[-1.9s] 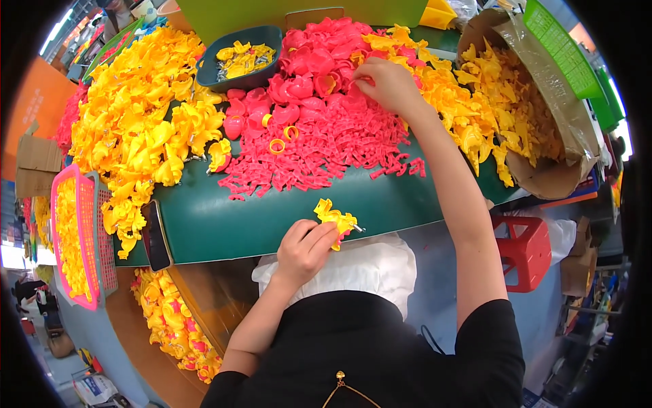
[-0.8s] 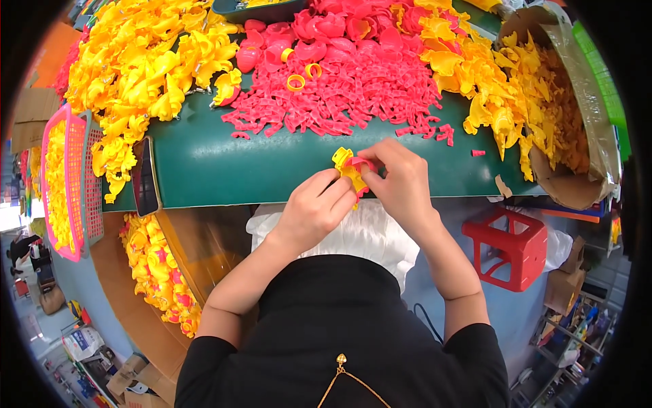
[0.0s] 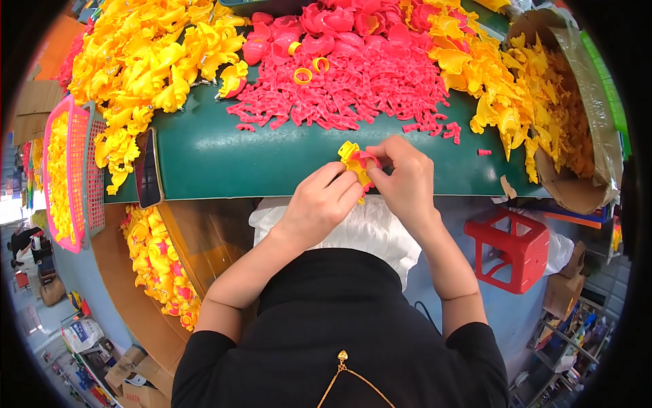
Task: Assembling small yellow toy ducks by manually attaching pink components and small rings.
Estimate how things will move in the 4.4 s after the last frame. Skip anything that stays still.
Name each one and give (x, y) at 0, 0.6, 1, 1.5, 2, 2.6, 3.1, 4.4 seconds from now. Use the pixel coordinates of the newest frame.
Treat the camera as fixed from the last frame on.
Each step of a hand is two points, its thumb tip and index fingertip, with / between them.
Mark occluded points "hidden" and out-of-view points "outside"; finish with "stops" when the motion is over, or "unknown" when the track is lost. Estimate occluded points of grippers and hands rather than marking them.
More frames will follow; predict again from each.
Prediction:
yellow duck half with metal pin: (354, 165) (354, 168) (354, 173) (383, 195) (377, 177) (352, 171) (370, 177) (357, 169)
pink rounded shell piece: (367, 160) (363, 163) (365, 164) (365, 182) (358, 174) (351, 190) (379, 202) (371, 178)
yellow duck body half: hidden hidden hidden hidden (478, 80) (403, 164) (387, 183) (359, 188)
left hand: (347, 195)/(352, 188) (348, 198)/(353, 190) (352, 200)/(353, 180) (348, 164)/(389, 173) (340, 148)/(379, 145) (337, 190)/(348, 135) (369, 213)/(364, 145) (342, 199)/(349, 151)
right hand: (372, 161)/(376, 155) (373, 162)/(375, 156) (372, 169)/(371, 152) (470, 100)/(474, 82) (475, 80)/(476, 67) (396, 175)/(410, 142) (375, 205)/(386, 159) (364, 209)/(375, 168)

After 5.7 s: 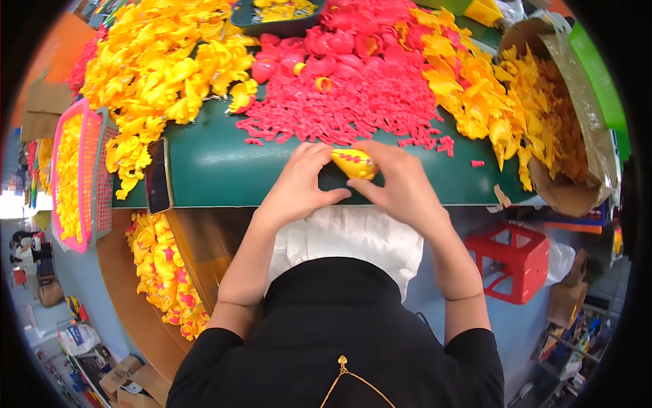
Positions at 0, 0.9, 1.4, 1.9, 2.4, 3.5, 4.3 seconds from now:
yellow duck half with metal pin: (242, 95) (242, 95) (269, 111) (353, 187) (349, 182) (328, 182) (326, 185)
small pink ridged strip: hidden hidden (341, 156) (360, 179) (358, 180) (342, 184) (339, 200)
pink rounded shell piece: hidden hidden hidden hidden hidden (378, 50) (330, 173)
left hand: (345, 189)/(342, 154) (233, 118)/(214, 120) (271, 129)/(263, 119) (350, 208)/(349, 203) (350, 206)/(347, 201) (324, 201)/(329, 189) (320, 206)/(327, 194)
right hand: (359, 183)/(361, 145) (358, 163)/(354, 153) (351, 158)/(355, 154) (370, 182)/(371, 175) (365, 189)/(368, 184) (387, 63)/(379, 48) (343, 175)/(348, 170)

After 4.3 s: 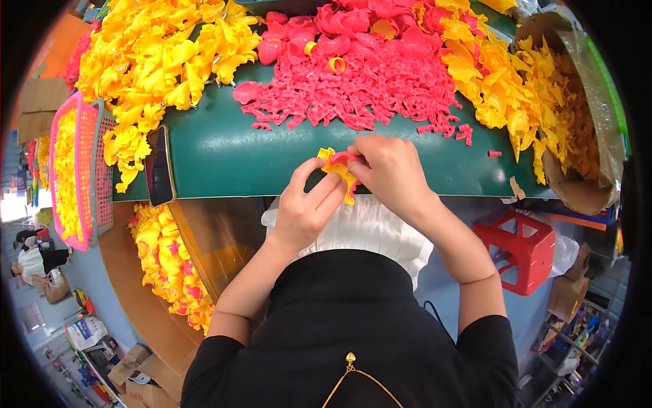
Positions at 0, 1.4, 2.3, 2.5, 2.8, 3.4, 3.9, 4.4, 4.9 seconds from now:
yellow duck half with metal pin: (338, 172) (361, 189) (353, 166) (346, 164) (361, 168) (368, 175) (368, 168) (370, 172) (404, 151)
small pink ridged strip: (352, 189) (382, 201) (347, 148) (338, 152) (357, 163) (372, 168) (365, 172) (357, 177) (403, 154)
pink rounded shell piece: (343, 159) (364, 171) (343, 180) (348, 183) (372, 187) (371, 184) (371, 181) hidden hidden
yellow duck body half: hidden hidden (401, 167) (406, 165) (405, 165) (384, 181) (372, 193) (375, 189) (403, 163)
left hand: (333, 195)/(340, 183) (338, 190)/(316, 153) (331, 169)/(347, 138) (349, 189)/(340, 133) (372, 203)/(352, 136) (376, 206)/(367, 141) (364, 197)/(360, 149) (358, 199)/(359, 161) (335, 68)/(328, 59)
right hand: (356, 162)/(362, 156) (377, 177)/(372, 157) (388, 169)/(391, 156) (391, 176)/(409, 151) (397, 180)/(407, 150) (377, 200)/(384, 161) (371, 204)/(387, 160) (376, 209)/(386, 159) (395, 176)/(407, 141)

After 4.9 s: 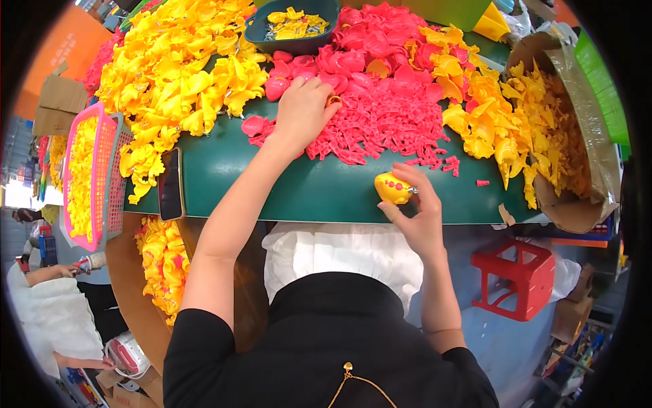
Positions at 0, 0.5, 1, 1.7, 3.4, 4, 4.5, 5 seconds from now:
small yellow ring: (334, 100) (356, 172) (361, 174) hidden hidden hidden hidden hidden
yellow duck half with metal pin: (393, 183) (409, 177) (423, 172) (370, 179) (269, 204) hidden hidden hidden
small pink ridged strip: (392, 185) (416, 177) (396, 178) (367, 179) hidden hidden hidden hidden
yellow duck body half: (392, 193) (403, 186) (417, 180) (370, 190) (274, 212) hidden hidden hidden
pile of small pink strips: (372, 129) (372, 129) (372, 129) (372, 129) (372, 129) (372, 129) (372, 129) (354, 129)
left hand: (334, 105)/(328, 96) (352, 179)/(347, 169) (354, 177)/(349, 162) (368, 214)/(364, 174) (255, 198)/(263, 190) (334, 226)/(332, 176) (328, 214)/(325, 172) (323, 164)/(295, 119)
right hand: (385, 205)/(396, 173) (389, 201)/(409, 166) (409, 193)/(422, 163) (371, 203)/(379, 170) (303, 216)/(295, 186) (360, 229)/(353, 211) (360, 227)/(358, 212) (359, 163)/(363, 122)

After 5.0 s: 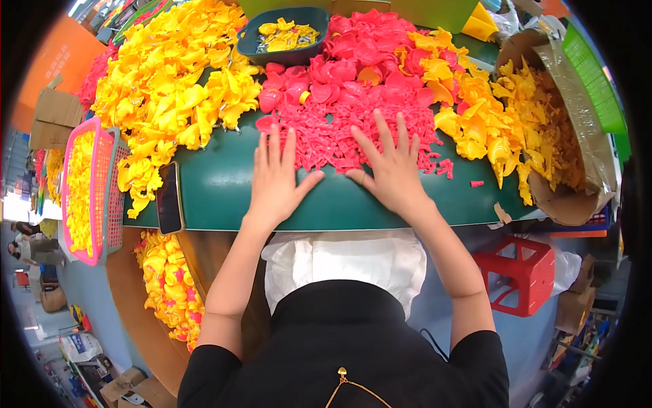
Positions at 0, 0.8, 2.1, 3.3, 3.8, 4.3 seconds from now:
pile of small pink strips: (346, 138) (364, 134) stops
left hand: (318, 173)/(288, 130) (271, 98)/(267, 92) (361, 176)/(365, 168) outside/(73, 378) unknown
right hand: (353, 171)/(355, 130) (312, 95)/(310, 87) (415, 187)/(418, 174) unknown

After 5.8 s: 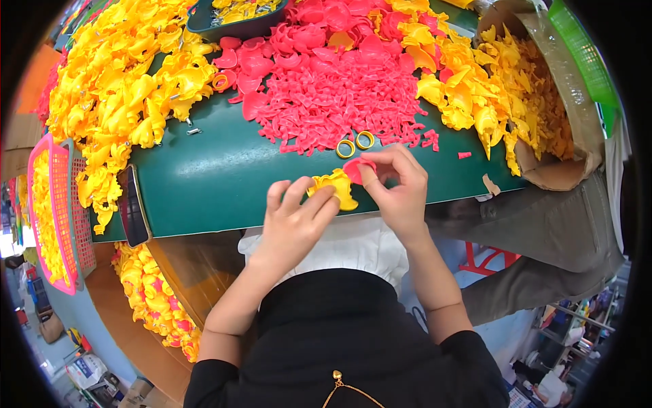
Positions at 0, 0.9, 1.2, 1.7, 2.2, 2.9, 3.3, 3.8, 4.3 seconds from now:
pink rounded shell piece: (358, 169) (331, 167) (330, 165) (332, 170) (329, 175) (336, 194) (380, 202) stops
yellow duck body half: (334, 189) (329, 180) (330, 179) (331, 183) (326, 185) (340, 205) (378, 218) (377, 222) (375, 223)
small metal pin: (194, 132) (194, 132) (194, 132) (194, 132) (194, 132) (293, 116) (397, 215) stops
left hand: (319, 211)/(328, 199) (327, 208)/(335, 191) (327, 210)/(337, 189) (331, 214)/(339, 191) (322, 206)/(331, 190) (332, 220)/(340, 206) (364, 226)/(372, 221) (363, 228)/(371, 223) (360, 228)/(362, 226)
right hand: (363, 165)/(367, 158) (339, 168)/(340, 162) (340, 165)/(342, 159) (343, 170)/(342, 161) (341, 176)/(339, 166) (292, 123)/(288, 113) (402, 215)/(395, 211) (402, 210)/(396, 209) (397, 211)/(392, 215)

